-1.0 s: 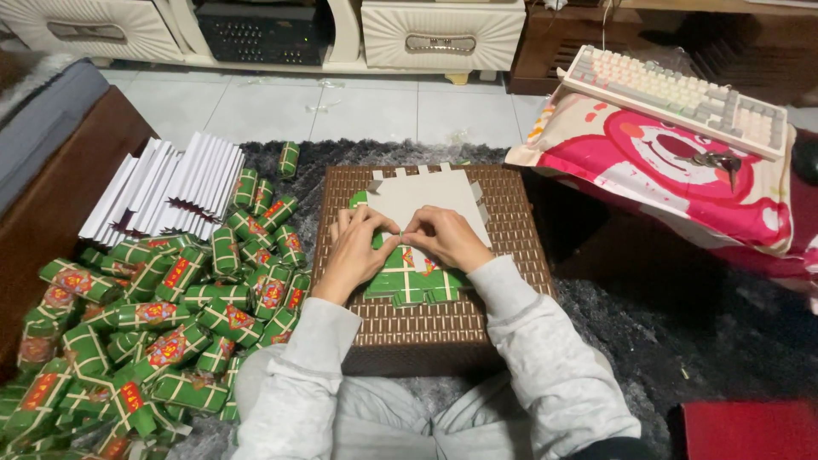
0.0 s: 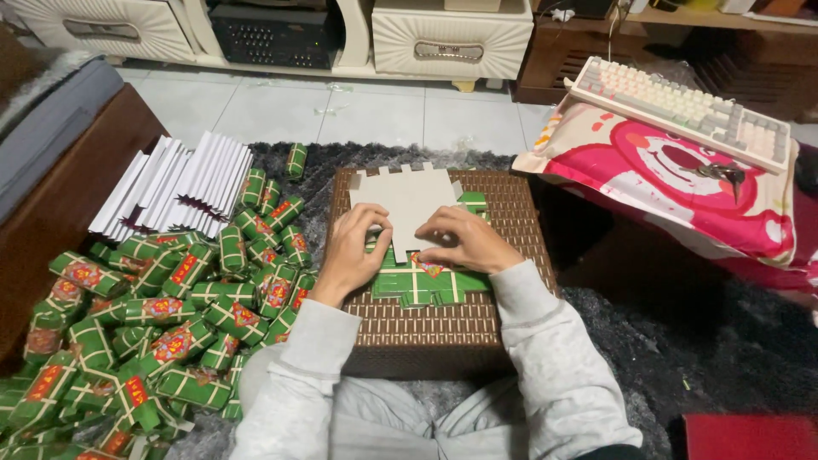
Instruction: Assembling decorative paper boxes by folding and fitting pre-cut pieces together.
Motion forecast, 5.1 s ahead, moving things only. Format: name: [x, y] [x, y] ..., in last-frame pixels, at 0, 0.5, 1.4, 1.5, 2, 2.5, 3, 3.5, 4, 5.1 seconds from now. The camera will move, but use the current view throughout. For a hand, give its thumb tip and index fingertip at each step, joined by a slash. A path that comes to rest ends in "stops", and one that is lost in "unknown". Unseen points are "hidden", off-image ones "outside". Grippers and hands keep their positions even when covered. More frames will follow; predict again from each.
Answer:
left hand: [391, 233]/[389, 231] [417, 247]/[409, 240] [407, 240]/[409, 233] [407, 241]/[413, 222] [414, 236]/[416, 227] [418, 234]/[420, 227] [411, 238]/[410, 231] [413, 241]/[416, 231] [424, 236]/[424, 229] [429, 238]/[422, 229]
right hand: [419, 261]/[419, 236] [418, 234]/[417, 236] [417, 242]/[420, 222] [415, 245]/[422, 228] [418, 239]/[424, 232] [433, 258]/[434, 230] [428, 256]/[427, 239] [429, 232]/[425, 231] [429, 234]/[434, 228] [449, 227]/[437, 207]

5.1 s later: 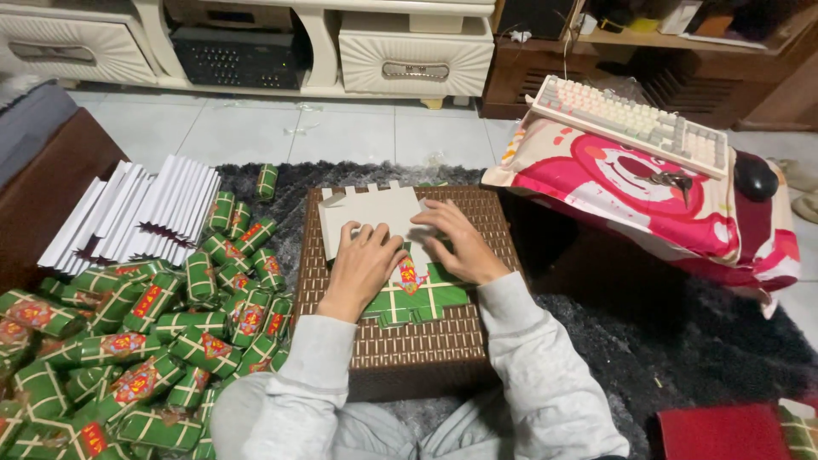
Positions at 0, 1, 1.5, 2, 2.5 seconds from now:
left hand: [404, 253]/[397, 245] [411, 263]/[409, 256] [413, 257]/[411, 246] [412, 259]/[410, 259] [406, 263]/[395, 258]
right hand: [423, 241]/[411, 222] [416, 254]/[417, 240] stops

